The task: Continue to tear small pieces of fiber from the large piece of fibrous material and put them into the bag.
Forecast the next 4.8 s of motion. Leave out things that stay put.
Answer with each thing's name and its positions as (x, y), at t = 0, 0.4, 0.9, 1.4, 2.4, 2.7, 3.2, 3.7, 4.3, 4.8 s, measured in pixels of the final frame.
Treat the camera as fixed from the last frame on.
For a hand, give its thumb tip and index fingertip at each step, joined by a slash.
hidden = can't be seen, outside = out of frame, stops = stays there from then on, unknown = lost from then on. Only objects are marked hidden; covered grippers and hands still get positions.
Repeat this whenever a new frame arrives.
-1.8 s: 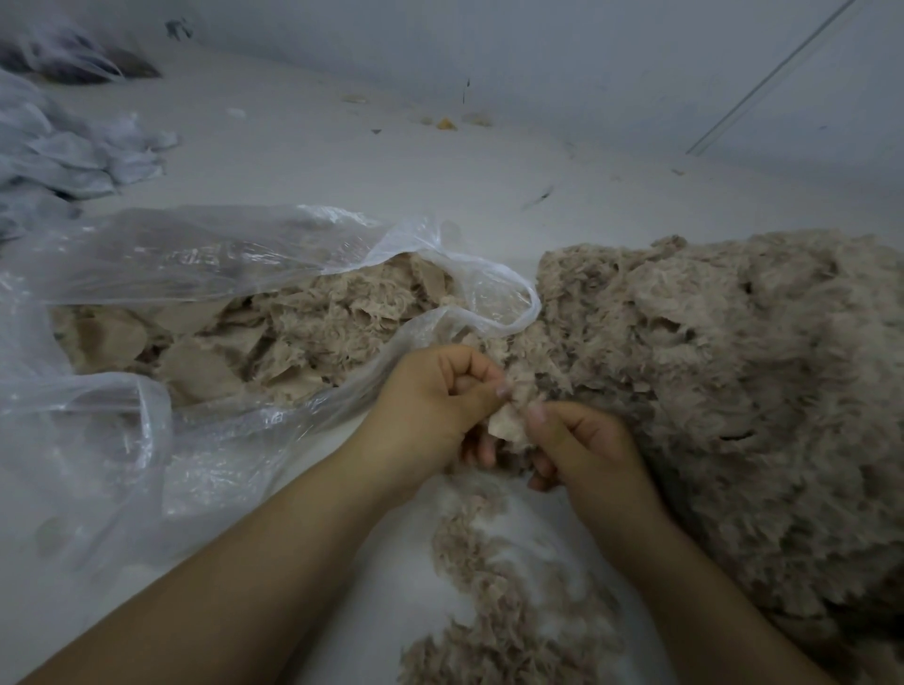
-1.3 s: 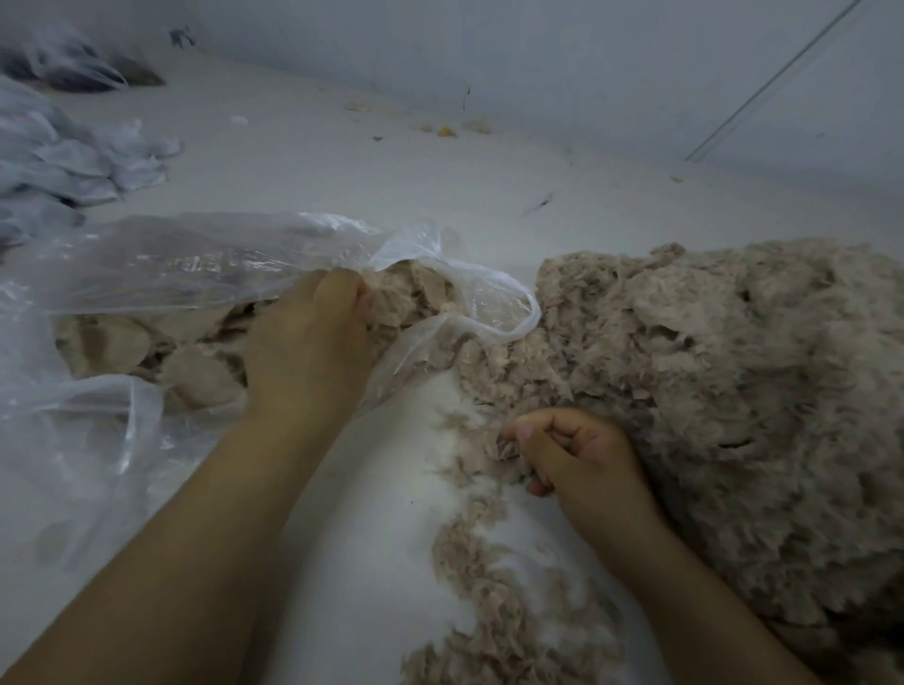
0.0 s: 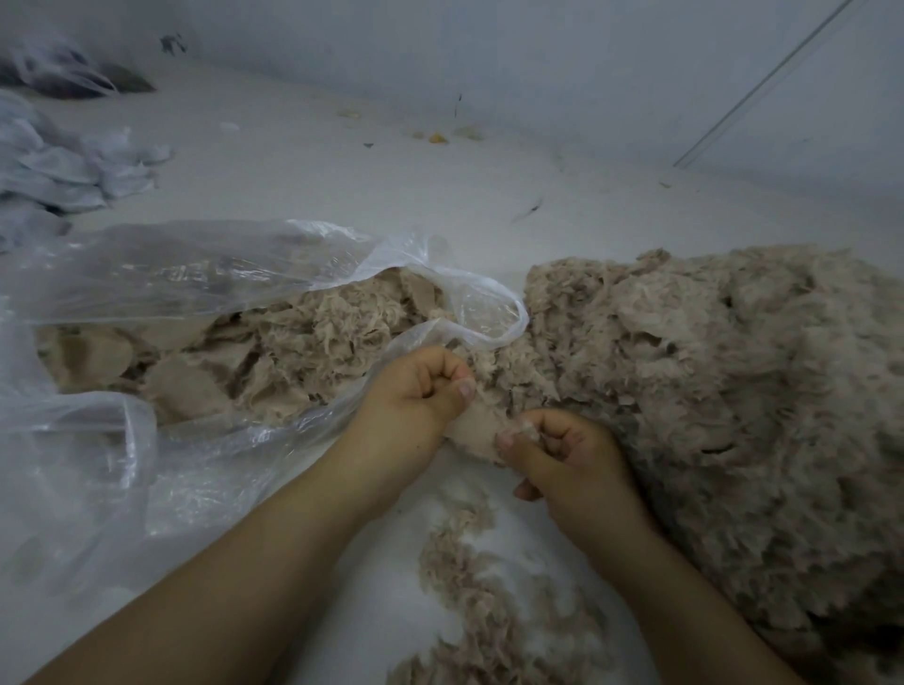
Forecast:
small beige furry fabric piece: (483, 427) (468, 402) (492, 421) (492, 418) (520, 424) (517, 425) (516, 412) (490, 399) (519, 428) (523, 430)
left hand: (468, 378)/(469, 396) (447, 361)/(449, 378) (475, 371)/(475, 388) (478, 380)/(483, 401) (481, 394)/(471, 420) (504, 482)/(484, 492) (511, 410)/(490, 446) (465, 365)/(468, 421) (499, 411)/(489, 437) (526, 449)/(510, 455)
right hand: (502, 436)/(491, 432) (511, 427)/(526, 452) (501, 456)/(503, 413) (499, 429)/(491, 456) (531, 407)/(541, 466) (521, 418)/(529, 470) (498, 433)/(491, 473) (509, 428)/(498, 465) (507, 430)/(488, 440) (526, 413)/(496, 438)

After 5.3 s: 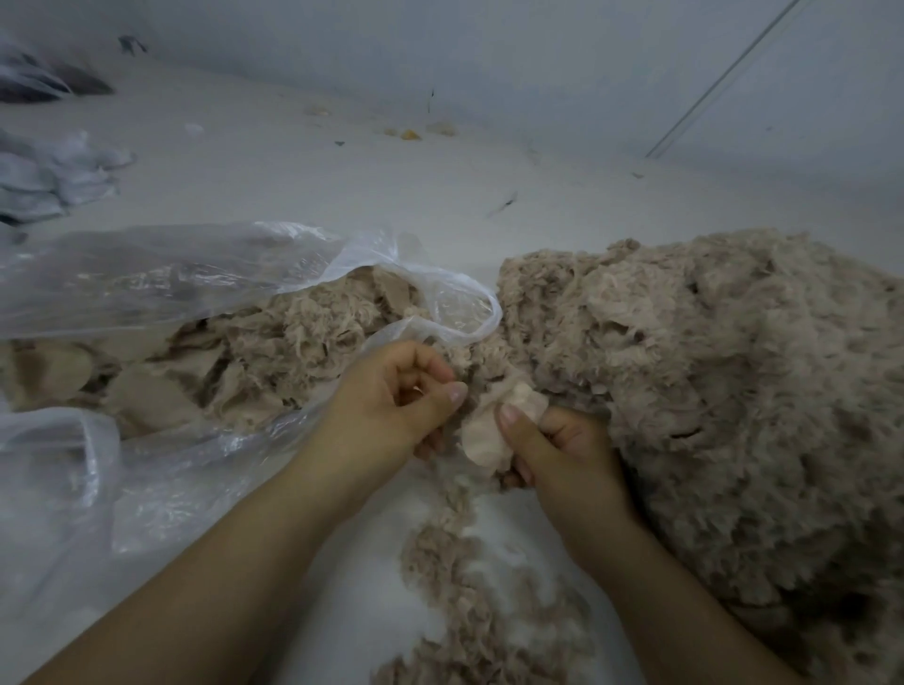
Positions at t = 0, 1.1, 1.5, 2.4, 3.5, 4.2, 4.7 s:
small beige furry fabric piece: (497, 424) (372, 352) (330, 328) stops
small beige furry fabric piece: hidden (471, 385) (470, 389) (487, 397) (484, 441) (497, 448) (483, 459)
left hand: (463, 394)/(455, 387) (305, 357)/(311, 354) (463, 389)/(454, 362) (444, 388)/(449, 396) (462, 398)/(465, 408) (501, 448)/(508, 391) (490, 433)/(489, 407)
right hand: (495, 402)/(487, 447) (491, 429)/(489, 458) (505, 414)/(482, 427) (497, 418)/(478, 419) (497, 415)/(479, 443) (488, 414)/(479, 435) (489, 417)/(481, 437)

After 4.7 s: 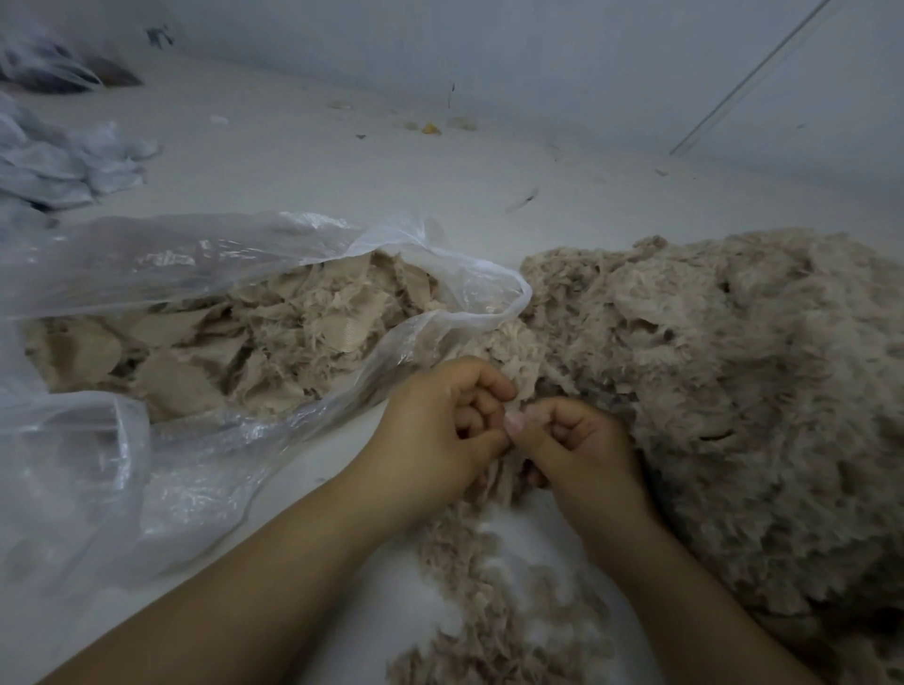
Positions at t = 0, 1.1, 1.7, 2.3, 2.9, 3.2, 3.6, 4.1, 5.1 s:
small beige furry fabric piece: (504, 455) (523, 426) (518, 435) (518, 414) (517, 435) (518, 413) (513, 406) (496, 401) (336, 322)
small beige furry fabric piece: hidden hidden hidden hidden hidden hidden hidden (493, 457) (472, 430)
left hand: (511, 429)/(510, 402) (508, 424)/(524, 396) (491, 398)/(499, 399) (507, 408)/(491, 410) (516, 419)/(515, 405) (477, 378)/(479, 383) (452, 353)/(469, 389) (454, 365)/(465, 395) (442, 405)/(455, 406)
right hand: (511, 413)/(501, 433) (499, 425)/(481, 432) (529, 399)/(492, 411) (489, 437)/(481, 422) (531, 400)/(504, 422) (539, 394)/(506, 422) (538, 398)/(527, 443) (533, 397)/(515, 445) (506, 424)/(485, 406)

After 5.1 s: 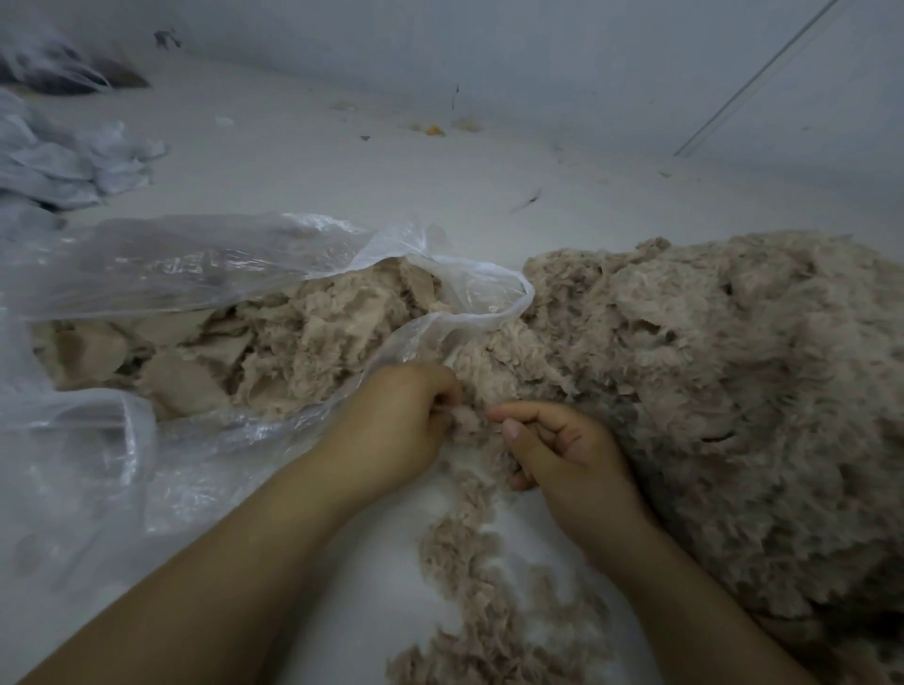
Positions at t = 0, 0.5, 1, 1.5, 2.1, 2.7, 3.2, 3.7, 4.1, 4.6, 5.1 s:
small beige furry fabric piece: (473, 431) (492, 422) (497, 422) (490, 388) (480, 429) (385, 384) (312, 349) stops
small beige furry fabric piece: hidden hidden hidden hidden (454, 547) (454, 547) (484, 538) (514, 453) (498, 415) (502, 433) (495, 418)
left hand: (444, 406)/(457, 407) (465, 376)/(465, 410) (468, 360)/(478, 414) (462, 365)/(472, 383) (465, 407)/(474, 421) (332, 355)/(336, 355) (524, 499)/(511, 498) (527, 451)/(507, 469) (479, 384)/(481, 408) (516, 423)/(506, 419) (527, 438)/(503, 410)
right hand: (508, 424)/(487, 406) (520, 414)/(501, 443) (520, 421)/(514, 462) (524, 419)/(508, 450) (522, 413)/(515, 433) (499, 436)/(485, 405) (523, 412)/(495, 396) (529, 397)/(487, 412) (521, 408)/(504, 449) (524, 407)/(490, 425) (528, 400)/(503, 436)

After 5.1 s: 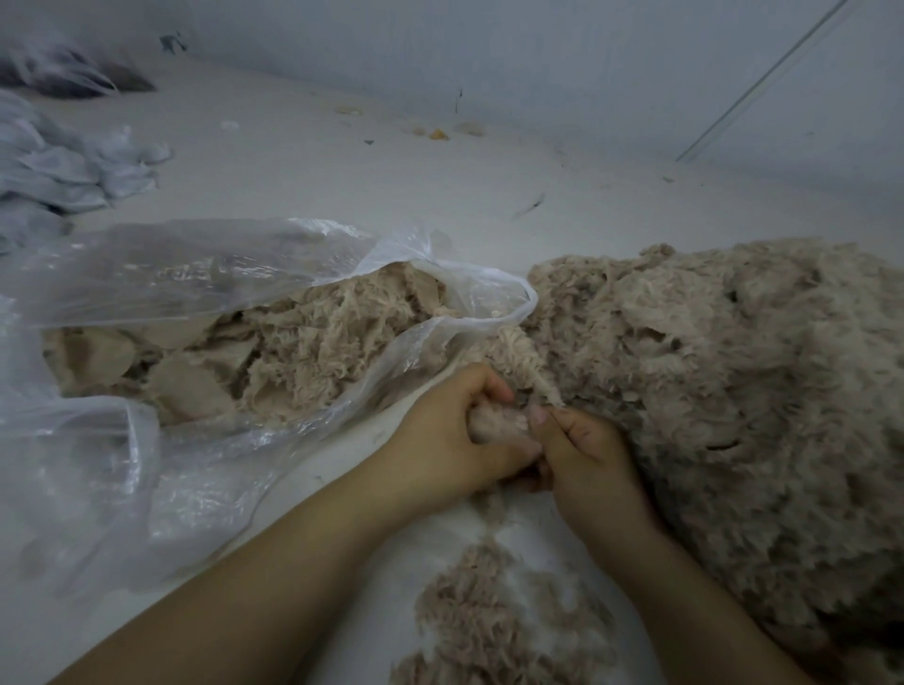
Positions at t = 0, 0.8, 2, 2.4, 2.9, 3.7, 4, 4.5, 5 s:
small beige furry fabric piece: (500, 424) (499, 424) (515, 432) (518, 437) (501, 458) (501, 448) (505, 450) (501, 436) (523, 410)
left hand: (532, 443)/(508, 415) (485, 417)/(517, 411) (513, 397)/(505, 431) (500, 426)/(498, 442) (522, 415)/(502, 423) (491, 371)/(478, 413) (506, 407)/(493, 426) (494, 388)/(487, 416) (501, 397)/(492, 401)
right hand: (533, 405)/(508, 441) (529, 403)/(510, 456) (511, 430)/(494, 436) (531, 419)/(522, 456) (520, 434)/(510, 467) (532, 434)/(529, 470) (529, 428)/(513, 454) (518, 421)/(497, 446) (497, 439)/(485, 448)

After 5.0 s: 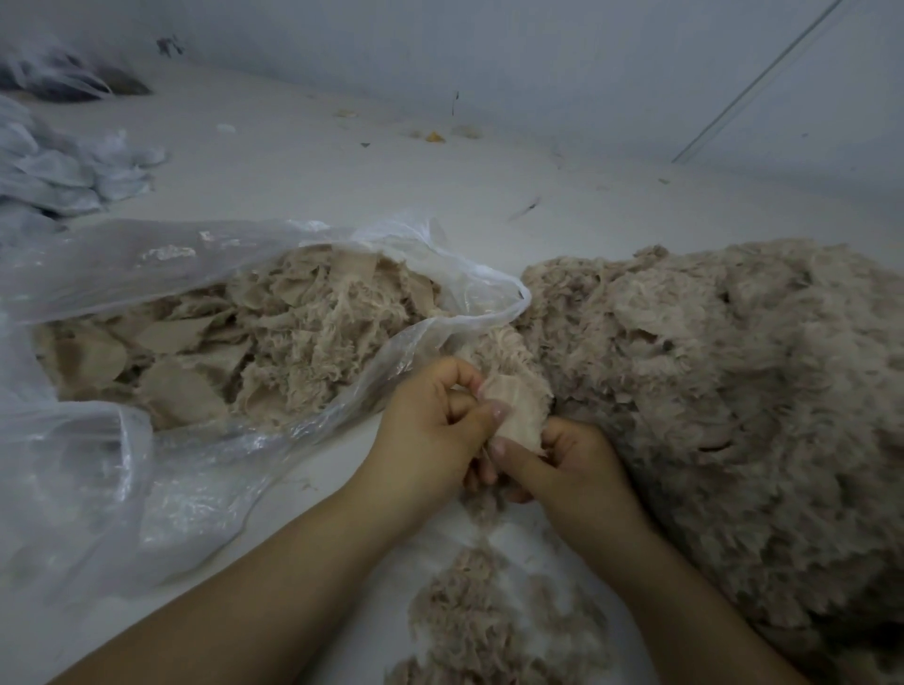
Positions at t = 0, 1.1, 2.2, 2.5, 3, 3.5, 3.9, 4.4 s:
small beige furry fabric piece: (516, 412) (276, 335) stops
small beige furry fabric piece: hidden (495, 434) (499, 436) (473, 379) (501, 444) (496, 456) (511, 427) (526, 419)
left hand: (494, 400)/(485, 404) (507, 441)/(499, 446) (514, 422)/(508, 448) (455, 360)/(458, 389) (516, 431)/(462, 438) (510, 398)/(499, 417) (515, 460)/(473, 470) (487, 446)/(481, 460)
right hand: (490, 442)/(479, 451) (526, 428)/(495, 409) (515, 424)/(488, 443) (524, 426)/(493, 433) (516, 426)/(509, 469) (514, 423)/(513, 477) (528, 416)/(524, 465) (526, 408)/(528, 460)

